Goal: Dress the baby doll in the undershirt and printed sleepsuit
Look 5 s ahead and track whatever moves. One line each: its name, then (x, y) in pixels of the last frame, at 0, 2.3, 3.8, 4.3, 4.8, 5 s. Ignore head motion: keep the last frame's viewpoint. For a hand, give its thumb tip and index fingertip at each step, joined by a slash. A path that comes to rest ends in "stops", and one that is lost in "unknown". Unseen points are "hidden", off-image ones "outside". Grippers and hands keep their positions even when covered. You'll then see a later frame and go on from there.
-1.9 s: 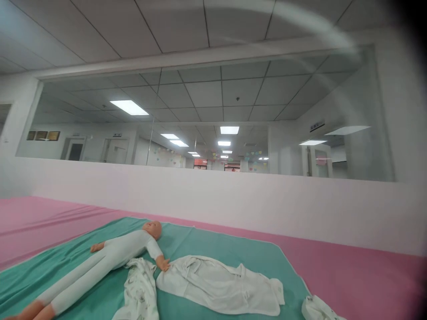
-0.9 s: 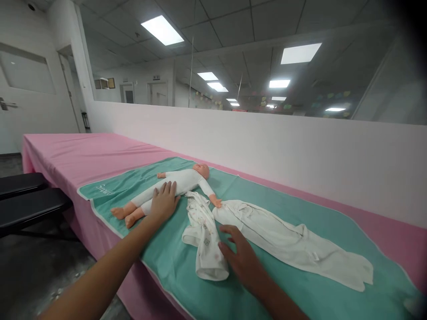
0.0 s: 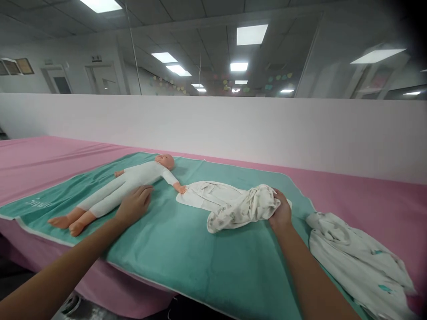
long white baby garment: (208, 196) (207, 243) hidden hidden hidden hidden
white baby shirt with teal print: (354, 260) (354, 260) (354, 260) (354, 260) (357, 269) (356, 276)
left hand: (153, 197)/(157, 191) (201, 214)/(197, 210) unknown

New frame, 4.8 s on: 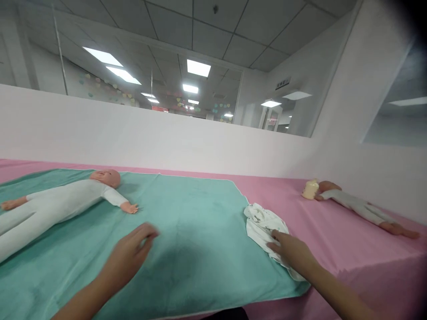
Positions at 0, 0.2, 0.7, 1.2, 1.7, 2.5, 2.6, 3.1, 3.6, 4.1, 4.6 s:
white baby shirt with teal print: (267, 231) (267, 234) (206, 192) (196, 224) (204, 239) (241, 250) (221, 248) (204, 248) (194, 224) (192, 225) (189, 212)
right hand: (271, 239)/(274, 241) (269, 226)/(276, 234) (223, 155)/(221, 162) (231, 199)/(228, 197) (207, 227)/(200, 204) (264, 196)/(270, 196) (261, 192)/(267, 193) (244, 214)/(249, 218) (224, 203)/(221, 197) (200, 212)/(201, 209) (203, 207)/(204, 194)

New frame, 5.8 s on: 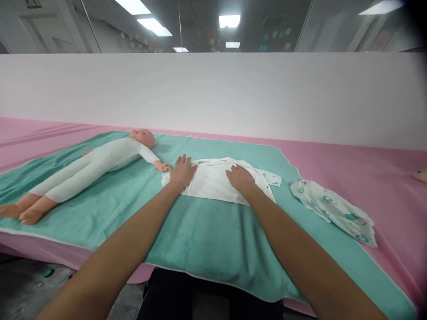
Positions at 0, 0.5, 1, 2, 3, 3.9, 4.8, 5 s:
white baby shirt with teal print: (212, 180) (209, 180) (224, 180) (226, 181) (222, 177) stops
left hand: (194, 166)/(191, 159) (184, 161)/(183, 159) (195, 174)/(191, 168) (186, 170)/(186, 166) (215, 197)/(221, 189) (199, 174)/(203, 172) (203, 179)/(211, 172) (199, 178)/(205, 172)
right hand: (227, 171)/(230, 170) (212, 172)/(221, 165) unknown

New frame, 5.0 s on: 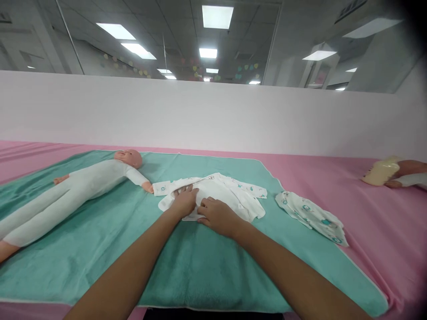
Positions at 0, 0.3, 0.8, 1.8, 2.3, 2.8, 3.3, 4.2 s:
left hand: (193, 198)/(197, 191) (198, 191)/(200, 188) (200, 185)/(200, 184) (218, 191)/(222, 188) (238, 207)/(238, 196) (233, 194)/(236, 188) (231, 191)/(234, 185) (232, 185)/(228, 179)
right hand: (197, 224)/(198, 216) (199, 218)/(201, 219) (217, 194)/(220, 188) (263, 190)/(270, 193) (270, 182)/(271, 183) (263, 185)/(271, 185) (265, 177)/(267, 181) (264, 177)/(266, 178)

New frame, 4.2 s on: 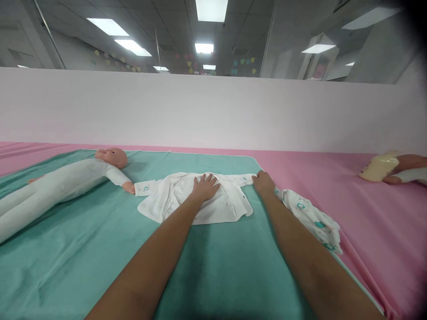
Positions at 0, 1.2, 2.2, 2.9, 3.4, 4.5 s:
white baby shirt with teal print: (202, 198) (196, 197) (198, 198) (200, 200) (202, 199) (212, 202)
left hand: (219, 184)/(216, 178) (232, 216)/(238, 210) (219, 195)/(223, 199) (179, 191)/(179, 186) (177, 200)/(180, 184) (138, 249)/(153, 231)
right hand: (255, 176)/(257, 177) (247, 198)/(238, 200) (235, 206)/(228, 197) (230, 209)/(224, 200) (178, 192)/(177, 184) (160, 248)/(157, 220)

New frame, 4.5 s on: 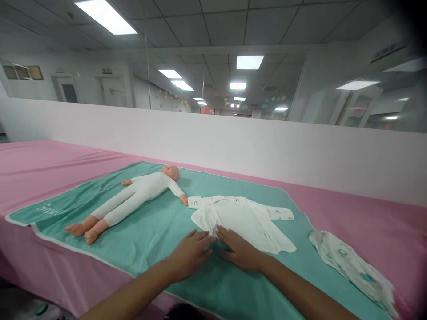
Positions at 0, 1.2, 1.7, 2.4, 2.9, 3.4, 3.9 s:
baby doll with white cloth body: (148, 187) (158, 170) (240, 202) (242, 209) (243, 206) (242, 206) (246, 209)
white baby shirt with teal print: (239, 222) (239, 222) (239, 222) (239, 222) (214, 226) (222, 224) (220, 220)
left hand: (207, 246)/(214, 236) (136, 206)/(128, 201) (244, 247)/(234, 240) (219, 193)/(218, 197) (204, 194)/(205, 199) (213, 206)/(209, 201) (204, 191)/(205, 195)

